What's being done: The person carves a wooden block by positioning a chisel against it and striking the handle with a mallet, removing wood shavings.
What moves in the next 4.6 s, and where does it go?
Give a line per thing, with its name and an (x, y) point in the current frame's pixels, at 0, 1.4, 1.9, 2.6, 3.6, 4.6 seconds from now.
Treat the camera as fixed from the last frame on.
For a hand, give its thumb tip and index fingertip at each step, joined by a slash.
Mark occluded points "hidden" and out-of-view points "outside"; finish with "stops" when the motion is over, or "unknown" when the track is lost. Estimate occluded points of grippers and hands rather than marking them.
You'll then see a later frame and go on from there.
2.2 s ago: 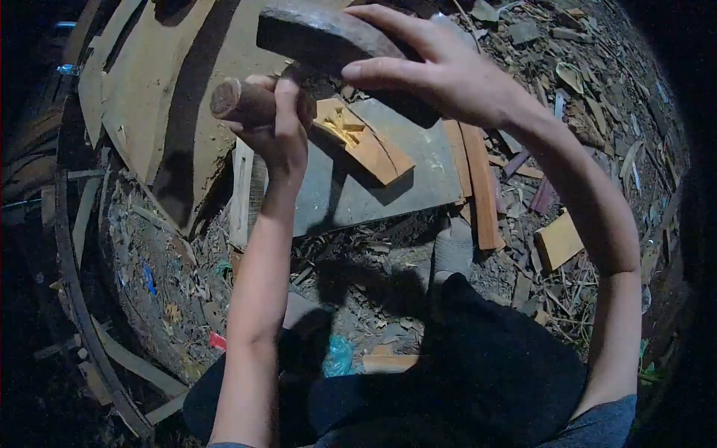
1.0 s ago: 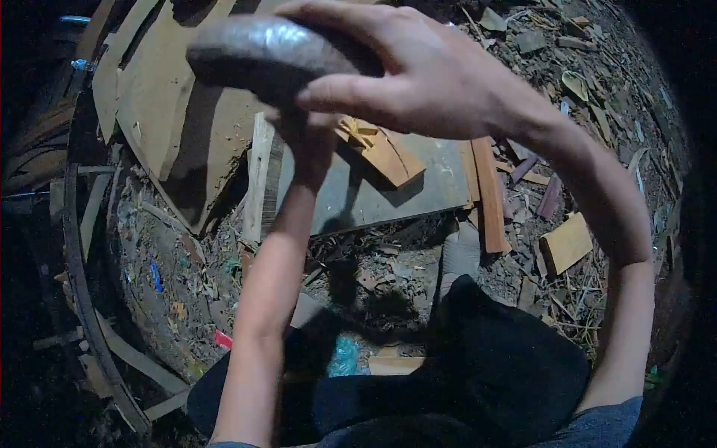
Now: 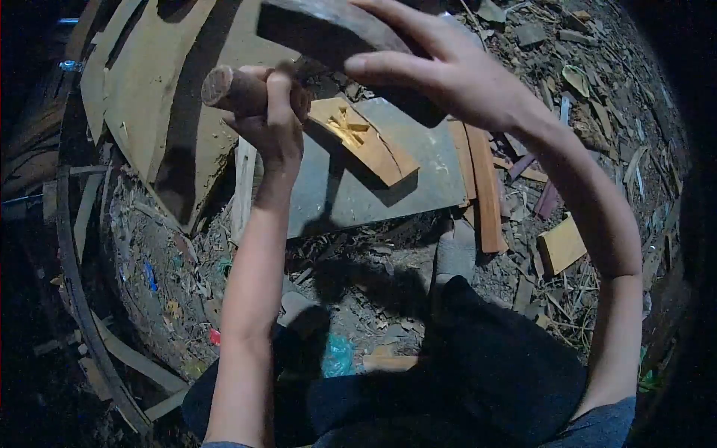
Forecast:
wooden-handled chisel: (274, 101) (260, 115) (278, 115) (273, 109) (273, 118) hidden
dark wooden mallet block: (353, 47) (321, 43) (387, 41) (369, 41) (250, 53) (178, 129)
left hand: (284, 65)/(274, 81) (228, 79)/(251, 88) (265, 72)/(270, 90) (281, 65)/(275, 84) (324, 103)/(274, 91) (311, 122)/(283, 119)
right hand: (357, 40)/(349, 11) (341, 42)/outside (393, 40)/(380, 16) (370, 36)/(368, 8) (315, 124)/(268, 12) (249, 176)/(183, 68)

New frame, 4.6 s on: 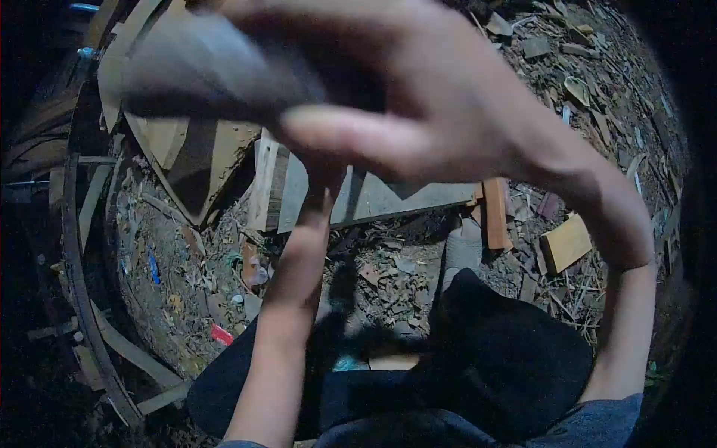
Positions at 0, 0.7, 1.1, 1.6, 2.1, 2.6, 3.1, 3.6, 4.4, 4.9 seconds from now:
wooden-handled chisel: hidden hidden (303, 140) (288, 106) (307, 96) (316, 97) (315, 98) (312, 100) (306, 103) (318, 103)
dark wooden mallet block: (263, 76) (278, 116) (293, 91) (395, 61) (403, 62) (388, 48) (323, 11) (295, 32) (408, 57) (402, 66)
yellow carved wood block: (386, 140) (386, 140) (386, 140) (383, 129) (395, 125) stops
left hand: (337, 116)/(310, 112) (331, 116)/(308, 115) (329, 125)/(310, 125) (276, 65)/(272, 82) (313, 57)/(309, 74) (324, 72)/(314, 71) (350, 90)/(325, 74) (349, 106)/(310, 88) (296, 62)/(302, 86) (316, 62)/(317, 85)
right hand: (323, 119)/(269, 33) (312, 146)/(268, 61) (320, 130)/(297, 46) (401, 61)/(391, 29) (412, 75)/(403, 26) (400, 42)/(377, 13) (363, 60)/outside (323, 98)/outside (408, 67)/(407, 66) (406, 78)/(404, 70)

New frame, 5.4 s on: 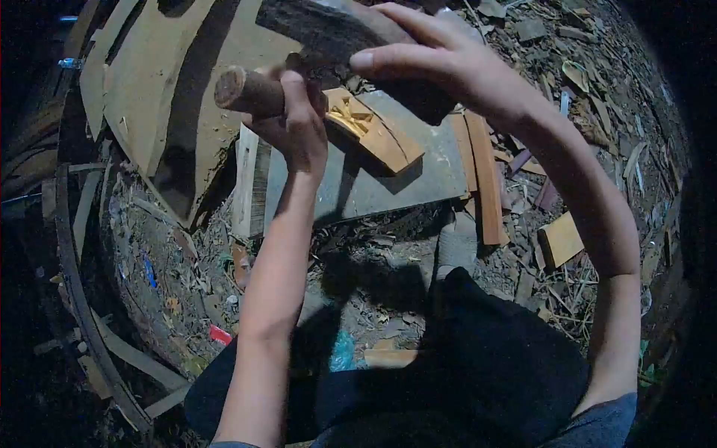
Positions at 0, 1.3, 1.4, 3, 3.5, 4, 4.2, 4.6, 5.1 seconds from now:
wooden-handled chisel: (287, 103) (261, 97) (271, 94) (256, 96) (280, 89) (289, 83) (296, 86) (293, 111) (265, 98)
dark wooden mallet block: (358, 45) (365, 31) (366, 38) (316, 16) (365, 27) (360, 31) (352, 29) (192, 26) (352, 28)
left hand: (287, 64)/(285, 76) (252, 54)/(248, 70) (269, 54)/(261, 70) (258, 57)/(241, 64) (294, 46)/(277, 63) (306, 52)/(288, 56) (322, 69)/(308, 68) (336, 93)/(295, 72) (263, 54)/(252, 72)
right hand: (362, 42)/(361, 34) (381, 31)/(358, 17) (371, 43)/(360, 22) (341, 19)/outside (372, 26)/(364, 18) (356, 36)/(355, 13) (315, 33)/outside (308, 100)/(317, 19) (357, 31)/(349, 9)

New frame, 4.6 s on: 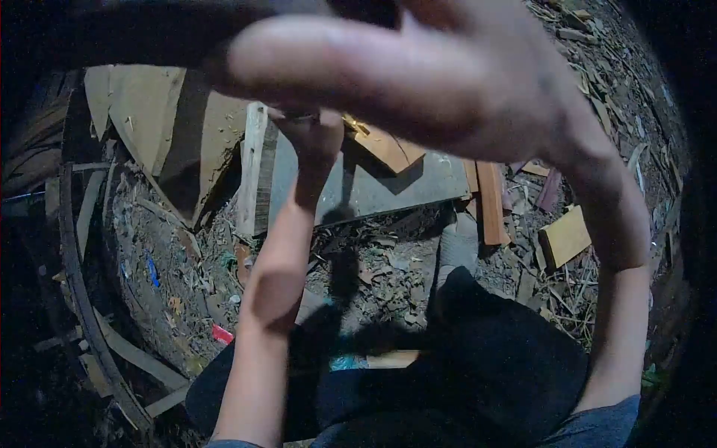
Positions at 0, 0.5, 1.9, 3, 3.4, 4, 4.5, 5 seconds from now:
wooden-handled chisel: (298, 112) (271, 98) hidden hidden (236, 114) (275, 92) (285, 105) (293, 116)
dark wooden mallet block: (207, 28) (354, 33) (262, 82) (231, 81) (355, 43) (371, 56) (235, 56) (260, 77)
yellow carved wood block: (379, 143) (379, 143) (379, 143) (370, 133) (368, 130) stops
left hand: (340, 95)/(300, 74) (270, 57)/(259, 73) (327, 91)/(265, 87) (319, 117)/(288, 111) (217, 78)/(221, 97) (286, 54)/(275, 68) (314, 88)/(269, 71) (314, 101)/(298, 94)
right hand: (315, 98)/(322, 24) (359, 36)/(352, 15) (308, 124)/(291, 53) (293, 139)/(290, 63) (345, 50)/(369, 39) (375, 70)/(377, 53) (228, 80)/(299, 44) (277, 108)/(297, 54)

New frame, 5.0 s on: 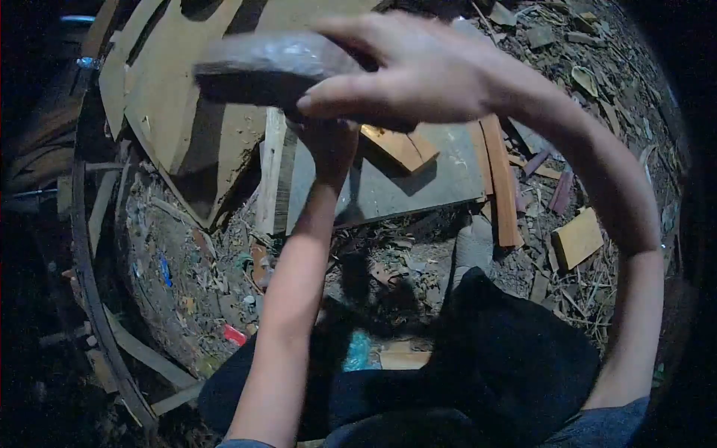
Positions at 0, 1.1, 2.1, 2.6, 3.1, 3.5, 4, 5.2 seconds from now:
wooden-handled chisel: (316, 116) (307, 90) (305, 92) (302, 104) (304, 118) (270, 114) (294, 113) (282, 122)
dark wooden mallet block: (297, 74) (395, 63) (364, 45) (282, 19) (313, 76) (391, 62) (393, 71) (334, 46)
yellow carved wood block: (390, 142) (390, 142) (390, 142) (390, 142) (390, 142) (387, 127) stops
left hand: (337, 102)/(321, 96) (321, 56)/(312, 71) (323, 65)/(312, 73) (328, 92)/(307, 84) (340, 101)/(295, 86) (268, 72)/(262, 88) (296, 74)/(289, 88) (264, 96)/(265, 95)
right hand: (317, 102)/(329, 55) (397, 77)/(400, 67) (376, 26)/(371, 45) (317, 76)/outside (333, 106)/(345, 56) (394, 74)/(404, 70) (396, 85)/(406, 81) (349, 79)/(358, 58)

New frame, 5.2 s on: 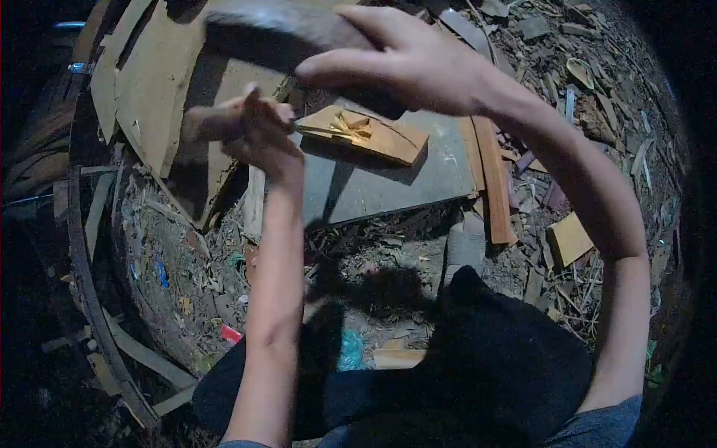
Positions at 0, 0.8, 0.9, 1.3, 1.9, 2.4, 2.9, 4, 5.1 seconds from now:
wooden-handled chisel: (260, 125) (272, 108) (275, 108) (275, 109) (271, 105) (285, 108) (297, 117) (247, 134) (279, 131)
dark wooden mallet block: (300, 47) (362, 61) (349, 51) (306, 51) (308, 53) (167, 37) (236, 64) (399, 135) (395, 107)
yellow carved wood block: (365, 134) (365, 134) (365, 134) (365, 134) (365, 134) (365, 134) (365, 134) (348, 129) (358, 138)
left hand: (240, 101)/(242, 99) (279, 70)/(271, 85) (279, 67)/(275, 84) (274, 82)/(279, 90) (242, 103)/(272, 85) (300, 105)/(290, 114) (310, 116)/(273, 99) (238, 94)/(235, 111) (288, 92)/(278, 102)
right hand: (312, 82)/(331, 57) (363, 77)/(375, 69) (351, 71)/(365, 61) (270, 67)/(317, 44) (300, 69)/(329, 52) (279, 34)/(289, 29) (297, 85)/(337, 50) (401, 148)/(413, 129) (390, 117)/(400, 115)

